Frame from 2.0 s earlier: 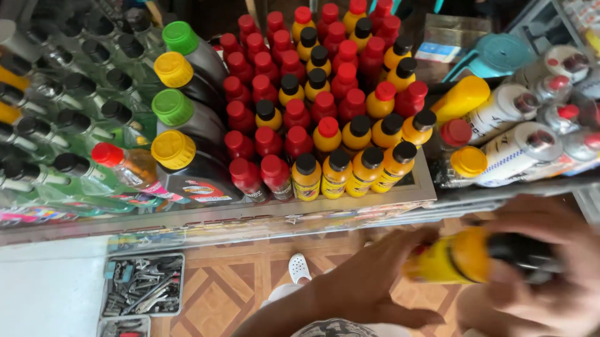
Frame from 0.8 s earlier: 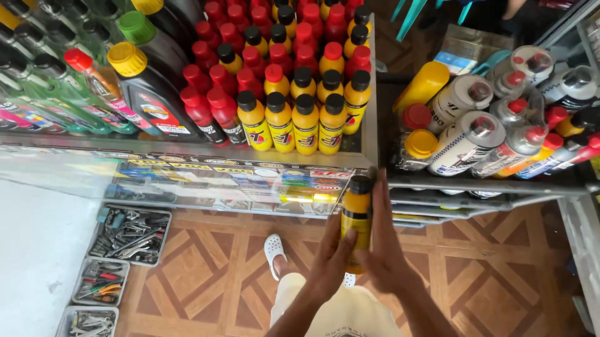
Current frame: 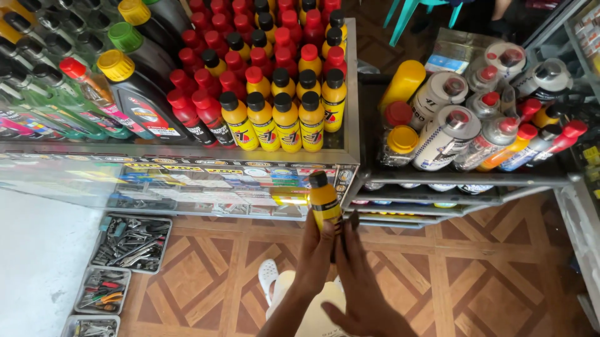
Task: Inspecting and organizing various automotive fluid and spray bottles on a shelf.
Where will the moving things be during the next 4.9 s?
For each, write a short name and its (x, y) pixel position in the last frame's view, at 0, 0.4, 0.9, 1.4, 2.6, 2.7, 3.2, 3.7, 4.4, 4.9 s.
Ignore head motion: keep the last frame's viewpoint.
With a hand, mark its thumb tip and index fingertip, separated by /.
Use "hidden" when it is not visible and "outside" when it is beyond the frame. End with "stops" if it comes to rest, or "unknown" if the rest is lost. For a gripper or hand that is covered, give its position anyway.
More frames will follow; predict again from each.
yellow bottle with black cap: (325, 208) (319, 210) (286, 215) (283, 212) (281, 202) (267, 197) (286, 207) (288, 217) (300, 229) (292, 211)
dark wiping cloth: (353, 221) (336, 211) (312, 198) (287, 183) hidden hidden hidden hidden (311, 263) (317, 211)
left hand: (328, 225)/(336, 208) (314, 230)/(323, 206) (277, 223)/(289, 201) (280, 219)/(291, 197) (279, 209)/(287, 192) (272, 202)/(271, 183) (276, 208)/(290, 198) (287, 220)/(294, 195) (302, 249)/(307, 214) (295, 222)/(288, 187)
right hand: (323, 296)/(339, 234) (314, 253)/(325, 191) (275, 256)/(285, 191) (274, 243)/(288, 178) (272, 241)/(285, 178) (264, 252)/(275, 189) (280, 246)/(290, 180) (277, 240)/(298, 172) (315, 251)/(306, 239) (308, 236)/(320, 195)

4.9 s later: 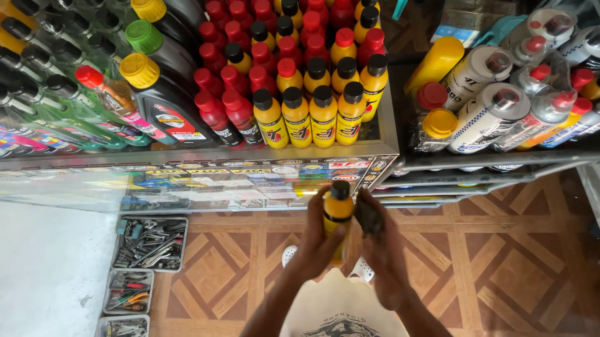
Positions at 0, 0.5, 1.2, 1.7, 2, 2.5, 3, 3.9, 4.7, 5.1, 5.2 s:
yellow bottle with black cap: (337, 217) (314, 214) (339, 226) (329, 217) (318, 218) (316, 219) (352, 247) (361, 198) (401, 195) (431, 216) (419, 200)
dark wiping cloth: (368, 217) (326, 246) hidden hidden hidden (347, 257) (349, 205) (382, 214) (425, 221) (446, 173) (427, 166)
left hand: (342, 229)/(330, 191) (300, 212)/(307, 190) (338, 226)/(341, 219) (336, 218)/(334, 202) (325, 220)/(323, 199) (334, 231)/(323, 203) (347, 249)/(356, 229) (369, 205)/(359, 181) (419, 213)/(402, 181) (437, 204)/(435, 181) (428, 198)/(422, 170)
right hand: (361, 244)/(369, 199) (314, 287)/(332, 229) (333, 267)/(349, 205) (331, 277)/(345, 211) (323, 270)/(333, 203) (357, 250)/(347, 240) (348, 239)/(356, 196) (369, 244)/(383, 200) (439, 224)/(428, 212) (444, 191)/(444, 156) (437, 189)/(437, 157)

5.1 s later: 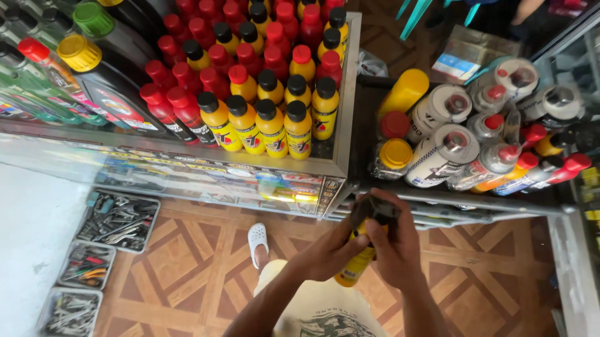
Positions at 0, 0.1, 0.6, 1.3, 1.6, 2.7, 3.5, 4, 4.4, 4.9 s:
yellow bottle with black cap: (359, 248) (348, 231) (275, 178) outside outside (307, 40) stops
dark wiping cloth: (377, 210) (360, 199) (337, 166) hidden hidden (314, 32) outside (463, 118) hidden hidden
red bottle with black label: (312, 25) (312, 25) (312, 25) (312, 25) (312, 25) (312, 25) outside (463, 121) (349, 265) (391, 310)
left hand: (360, 238)/(369, 214) (350, 231)/(355, 201) (256, 190)/(261, 144) (252, 13)/outside outside (255, 41)/(251, 6) (269, 214)/(250, 199) (275, 222)/(275, 211) (223, 268)/(216, 272) (206, 272)/(199, 274)
right hand: (372, 226)/(378, 191) (365, 223)/(371, 192) (344, 177)/(347, 154) unknown

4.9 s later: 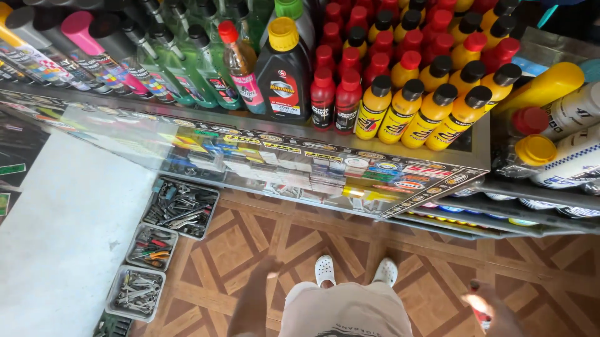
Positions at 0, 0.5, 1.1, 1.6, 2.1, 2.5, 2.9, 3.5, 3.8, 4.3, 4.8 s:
red bottle with black label: (482, 311) (450, 285) (401, 244) (420, 241) (463, 232) (466, 246) (496, 247) (433, 221) (431, 223) (424, 223) (433, 224)
left hand: (289, 259)/(279, 262) (191, 251)/(180, 257) (420, 253)/(407, 204) (420, 238)/(414, 215) (468, 234)/(456, 205) (453, 237)/(459, 221) (482, 243)/(484, 223) (414, 210)/(422, 195) (423, 221)/(427, 206) (419, 220)/(426, 208) (436, 223)/(433, 213)
right hand: (465, 293)/(467, 293) (556, 303)/(557, 305) (406, 222)/(412, 219) (423, 265)/(436, 220) (446, 291)/(477, 243) (466, 300)/(485, 239) (503, 268)/(526, 203) (429, 263)/(458, 203) (453, 240)/(451, 177) (416, 253)/(447, 201) (428, 267)/(458, 209)

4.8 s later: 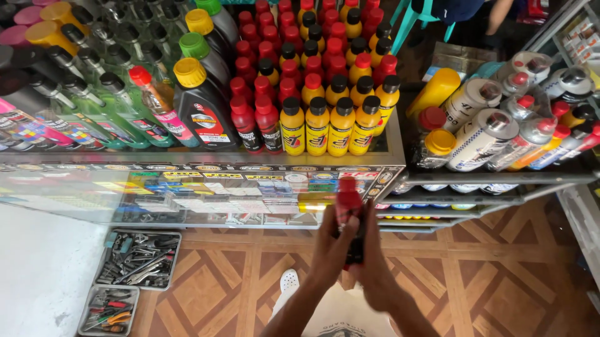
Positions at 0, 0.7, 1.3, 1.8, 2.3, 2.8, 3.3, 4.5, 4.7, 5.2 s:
dark wiping cloth: hidden hidden (360, 181) (344, 257) (365, 193) (364, 203) (351, 207) (370, 190) (384, 185) (507, 77)
red bottle with black label: (351, 223) (366, 223) (357, 209) (348, 213) (355, 231) (351, 221) (335, 223) (341, 150) (363, 137) (400, 27)
left hand: (353, 221)/(353, 213) (351, 214)/(362, 209) (349, 201)/(356, 188) (363, 223)/(348, 189) (363, 249)/(364, 224) (366, 240)/(359, 214) (345, 243)/(343, 208) (362, 170)/(350, 140) (383, 157)/(375, 138) (408, 74)/(391, 24)
right hand: (350, 263)/(369, 205) (366, 229)/(374, 174) (351, 225)/(361, 164) (367, 240)/(348, 235) (372, 224)/(365, 186) (350, 262)/(364, 207) (340, 218)/(339, 201) (367, 201)/(357, 193) (387, 196)/(371, 192) (507, 83)/(495, 71)

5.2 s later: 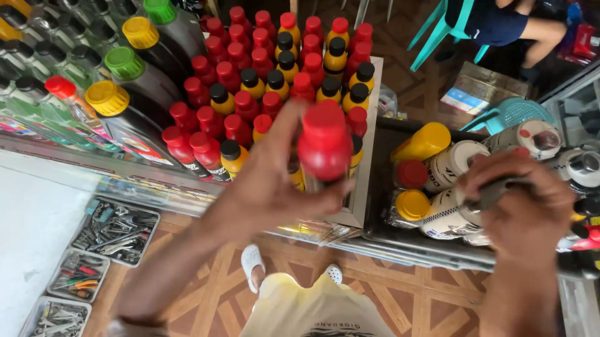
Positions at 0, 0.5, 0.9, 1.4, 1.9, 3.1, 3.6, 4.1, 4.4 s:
dark wiping cloth: (497, 192) (457, 117) (425, 58) outside (362, 54) hidden (571, 201) (373, 234) (233, 259)
red bottle with black label: (324, 152) (354, 52) (343, 21) (335, 21) (339, 60) (337, 73) stops
yellow bottle with black cap: (336, 54) (336, 54) (336, 54) (336, 54) (336, 54) hidden (513, 220) (327, 254) (249, 223)
left hand: (347, 190)/(333, 124) (394, 50)/(378, 6) (350, 35)/outside (351, 41)/(346, 15) (333, 41)/(331, 14) (258, 236)/(234, 247) (292, 311)/(283, 304) (312, 280)/(330, 256) (231, 240)/(251, 217)
right hand: (496, 197)/(483, 182) (391, 1)/(406, 19) outside/(413, 4) (367, 11)/outside (360, 73)/(351, 54) unknown

